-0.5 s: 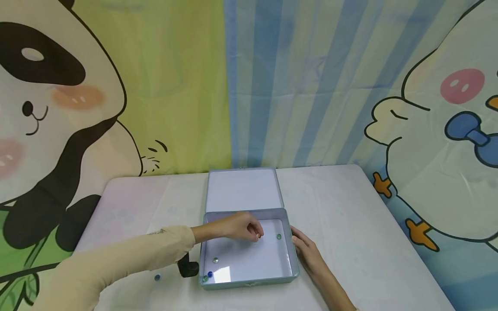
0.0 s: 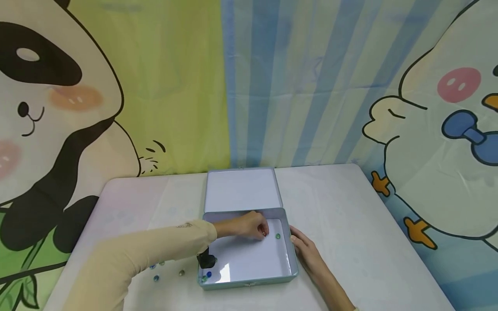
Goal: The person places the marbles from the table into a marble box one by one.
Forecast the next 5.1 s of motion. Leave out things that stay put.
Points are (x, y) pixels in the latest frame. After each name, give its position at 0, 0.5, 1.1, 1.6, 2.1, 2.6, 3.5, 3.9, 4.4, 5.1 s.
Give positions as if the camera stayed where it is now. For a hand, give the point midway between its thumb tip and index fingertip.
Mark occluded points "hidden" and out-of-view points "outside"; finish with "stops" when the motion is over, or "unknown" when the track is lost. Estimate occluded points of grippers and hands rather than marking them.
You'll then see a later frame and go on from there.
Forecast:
orange glass marble: (264, 234) (265, 235) (208, 282) stops
green glass marble: (151, 253) (151, 253) (151, 253) (151, 253) (151, 253) (151, 253) (151, 253) (152, 250) (161, 246) (199, 253)
left hand: (262, 237) (264, 238) (262, 236) (236, 256) (160, 264) (126, 270) (147, 251) (151, 252) (161, 247) (198, 257)

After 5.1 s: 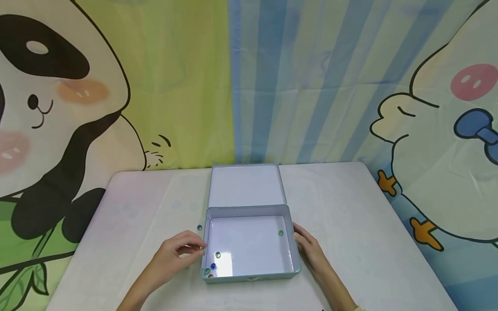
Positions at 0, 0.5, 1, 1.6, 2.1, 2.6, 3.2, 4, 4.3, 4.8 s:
green glass marble: (202, 248) (232, 230) (263, 228) (248, 239) (224, 257) stops
light blue glass marble: (160, 270) (160, 270) (160, 270) (160, 270) (160, 270) (160, 270) (160, 270) (160, 270) (162, 269) (180, 271)
left hand: (202, 252) (232, 235) (261, 231) (264, 235) (259, 227) (175, 231) (155, 262) (161, 273) (164, 272) (180, 273)

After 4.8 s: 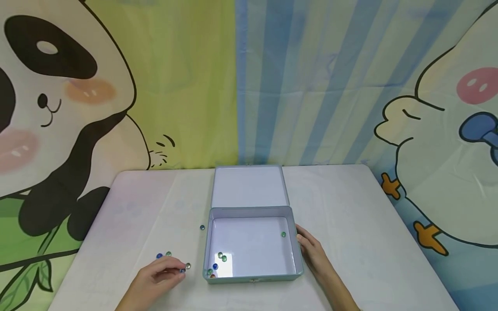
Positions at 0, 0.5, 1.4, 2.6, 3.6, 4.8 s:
light blue glass marble: (183, 270) (220, 285) hidden (223, 262) stops
left hand: (183, 272) (217, 288) (269, 235) (270, 234) (153, 262) (156, 257)

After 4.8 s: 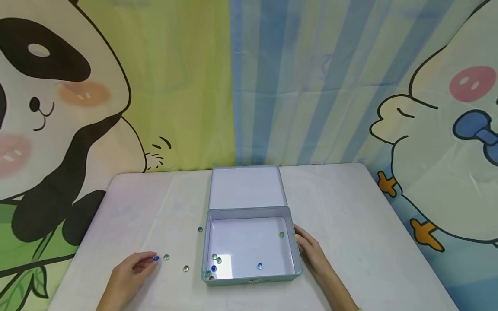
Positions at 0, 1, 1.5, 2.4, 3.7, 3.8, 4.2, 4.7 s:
dark blue glass marble: (156, 258) (209, 264) (235, 233) (272, 234) (216, 274) stops
left hand: (154, 261) (206, 268) (233, 239) (270, 237) (191, 235) (176, 249) (159, 278) (166, 281)

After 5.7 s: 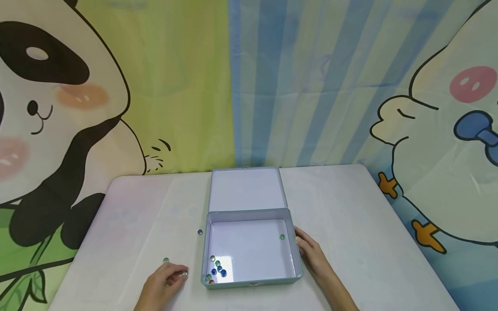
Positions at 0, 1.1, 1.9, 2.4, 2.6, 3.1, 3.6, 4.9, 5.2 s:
clear brownish glass marble: (185, 273) (185, 275) (188, 271) (193, 271) (193, 269) (193, 266) (198, 260) (262, 241) (269, 235)
left hand: (184, 276) (183, 278) (187, 272) (190, 274) (191, 271) (190, 268) (196, 260) (260, 242) (265, 238)

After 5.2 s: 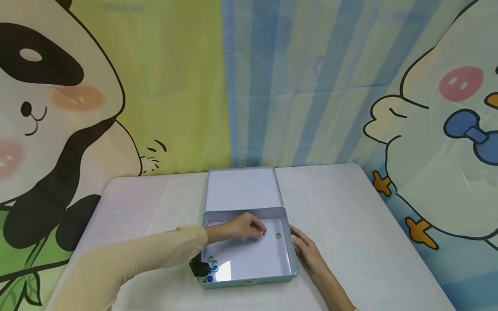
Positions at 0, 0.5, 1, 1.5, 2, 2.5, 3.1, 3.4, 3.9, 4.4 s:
clear brownish glass marble: (263, 232) (264, 236) (250, 232) stops
pale green glass marble: (162, 260) (162, 260) (162, 260) (162, 260) (162, 260) (162, 259) (176, 259) (182, 262) (182, 259) (198, 242)
left hand: (261, 237) (261, 238) (249, 225) (172, 245) (158, 260) (161, 263) (178, 261) (182, 265) (182, 261) (198, 246)

